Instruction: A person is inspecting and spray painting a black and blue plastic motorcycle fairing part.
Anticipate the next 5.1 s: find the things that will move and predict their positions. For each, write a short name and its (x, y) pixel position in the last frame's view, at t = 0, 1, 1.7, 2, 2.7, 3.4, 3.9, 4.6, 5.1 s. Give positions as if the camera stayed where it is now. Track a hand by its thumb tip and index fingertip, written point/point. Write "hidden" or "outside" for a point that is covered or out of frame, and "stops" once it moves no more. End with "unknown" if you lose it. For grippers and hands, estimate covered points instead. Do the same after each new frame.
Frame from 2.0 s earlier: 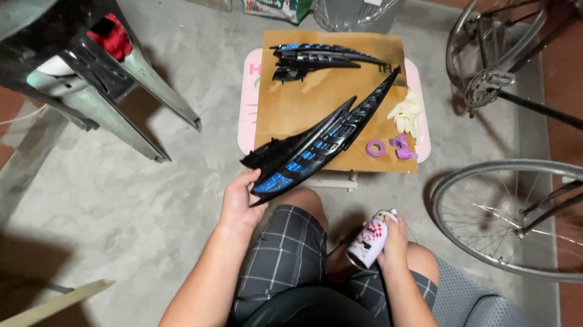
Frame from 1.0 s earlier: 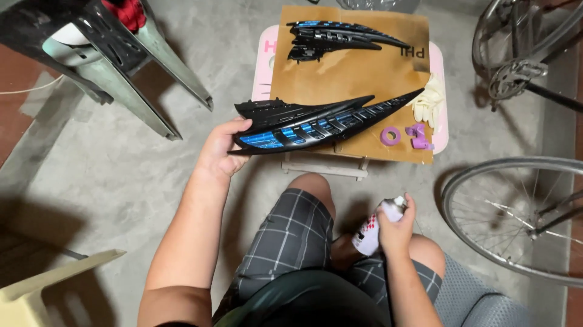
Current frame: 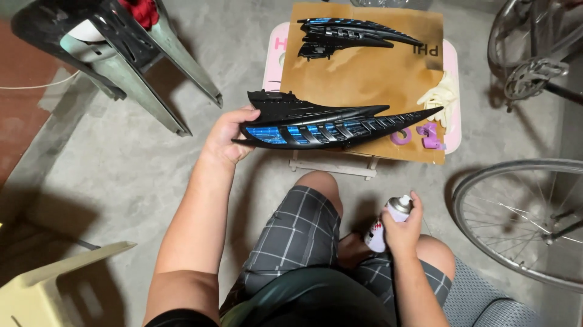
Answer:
black and blue plastic fin: (319, 125) (310, 125) (297, 126) (301, 126) (309, 128) (307, 129) (311, 123) (312, 118) (310, 117)
left hand: (260, 111)/(260, 108) (255, 112)/(260, 102) (255, 114)/(253, 105) (257, 115)/(255, 107) (243, 113)/(247, 102) (237, 115)/(244, 101) (242, 114)/(249, 103) (243, 114)/(249, 107) (241, 114)/(245, 109)

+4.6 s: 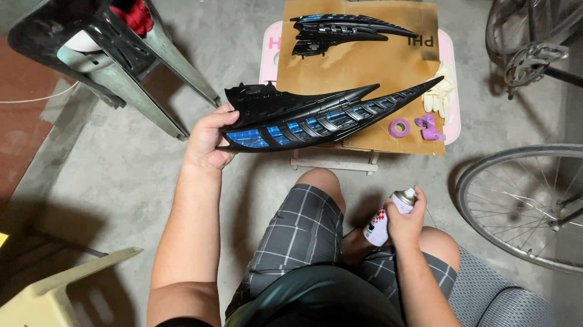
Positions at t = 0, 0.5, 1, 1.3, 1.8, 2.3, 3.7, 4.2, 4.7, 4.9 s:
black and blue plastic fin: (308, 116) (307, 115) (308, 125) (310, 130) (311, 139) (312, 143) (283, 92) (309, 90) (329, 86) (331, 86)
left hand: (239, 115)/(244, 108) (237, 116)/(241, 110) (240, 117)/(247, 108) (239, 120)/(246, 111) (240, 123)/(250, 113) (240, 125)/(251, 112) (243, 58)/(244, 50) (281, 39)/(285, 34) (305, 32)/(309, 32) (303, 32)/(301, 36)

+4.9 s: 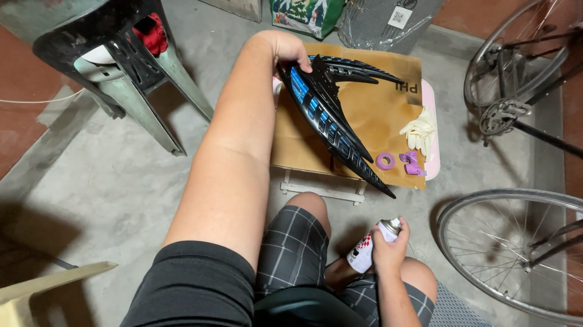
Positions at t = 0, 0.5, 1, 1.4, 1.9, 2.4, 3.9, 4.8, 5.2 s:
black and blue plastic fin: (328, 118) (319, 120) (316, 121) (321, 108) (355, 122) (370, 133) (327, 122) stops
white spray paint can: (373, 246) (373, 246) (373, 246) (374, 246) (374, 244) (374, 245) (376, 244) (371, 245) (363, 237)
left hand: (307, 69)/(305, 72) (301, 74)/(296, 76) (297, 77)/(294, 76) (295, 72)/(295, 68) (296, 135)/(291, 135) (311, 150)/(307, 151) (301, 118)/(289, 115) (295, 283)/(310, 278) (299, 276)/(311, 272)
right hand: (377, 229)/(400, 219) (377, 228)/(400, 219) (377, 228)/(400, 219) (379, 229)/(402, 219) (377, 227)/(401, 219) (374, 227)/(400, 220) (375, 225)/(400, 218) (375, 228)/(395, 217) (366, 228)/(389, 212)

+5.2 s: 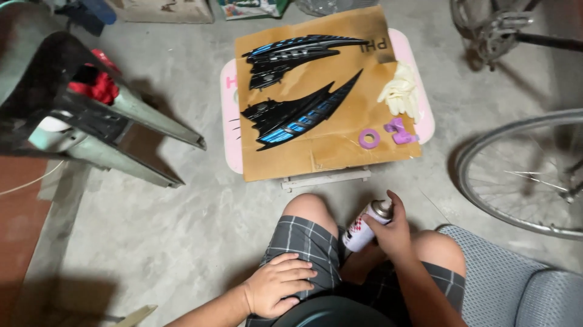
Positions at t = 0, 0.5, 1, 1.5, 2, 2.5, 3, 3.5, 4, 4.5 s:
white spray paint can: (367, 226) (374, 220) (373, 221) (377, 218) (376, 222) (372, 223) (375, 217) (371, 221) (373, 222) (370, 226)
left hand: (298, 299)/(313, 288) (302, 297)/(314, 284) (302, 296)/(313, 284) (300, 297)/(312, 285) (300, 296)/(312, 284) (290, 201)/(294, 193) (257, 74)/(251, 77) (283, 77)/(253, 74) (286, 75)/(256, 75) (272, 69)/(259, 72)

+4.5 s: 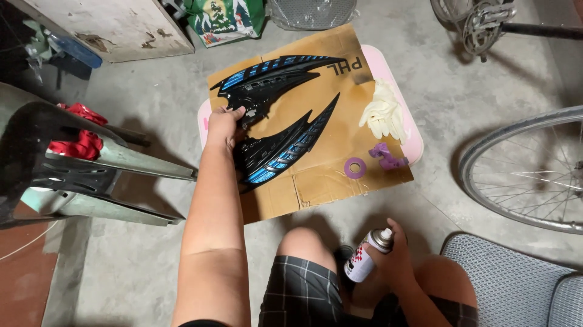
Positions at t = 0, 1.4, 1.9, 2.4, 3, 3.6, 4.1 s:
black and blue plastic fin: (261, 85) (353, 242) (353, 232) (353, 233) (350, 232) (349, 236) (348, 238)
white spray paint can: (367, 256) (376, 261) (376, 263) (376, 266) stops
left hand: (243, 108)/(230, 113) (272, 304)/(277, 254) (294, 273)/(280, 240) (294, 271)/(278, 234) (295, 269)/(279, 235) (303, 268)/(303, 263) (303, 270)/(286, 268)
right hand: (367, 246)/(390, 220) (375, 235)/(387, 220) (378, 236)/(386, 222) (373, 239)/(384, 223) (372, 241)/(382, 226) (378, 237)/(385, 221) (372, 240)/(381, 223)

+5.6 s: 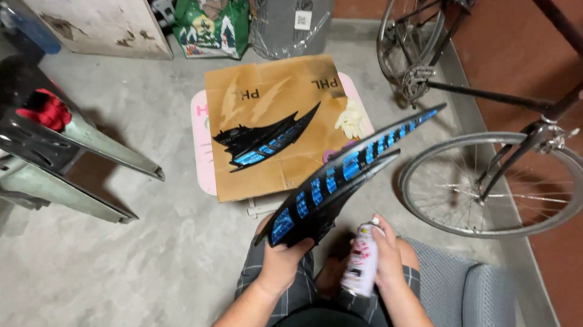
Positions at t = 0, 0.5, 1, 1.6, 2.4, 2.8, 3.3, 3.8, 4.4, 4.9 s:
black and blue plastic fin: (328, 186) (325, 184) (313, 179) (302, 174) (300, 176) (325, 95) (350, 40) (346, 45) (350, 48) (353, 48)
white spray paint can: (363, 259) (363, 261) (360, 260) (360, 260) (360, 261) (403, 180) (438, 78) (402, 83) (392, 96) (394, 98)
left hand: (310, 238)/(297, 221) (310, 239)/(302, 215) (296, 227)/(287, 207) (293, 229)/(293, 218) (286, 220)/(289, 209) (309, 121)/(301, 130) (330, 74)/(318, 82) (328, 77)/(319, 80) (329, 78)/(323, 79) (332, 80)/(321, 85)
right hand: (372, 229)/(375, 217) (374, 229)/(374, 220) (365, 233)/(375, 219) (365, 234)/(375, 223) (361, 237)/(373, 222) (405, 159)/(446, 138) (440, 50)/(486, 19) (396, 58)/(429, 26) (384, 74)/(419, 37) (386, 75)/(417, 41)

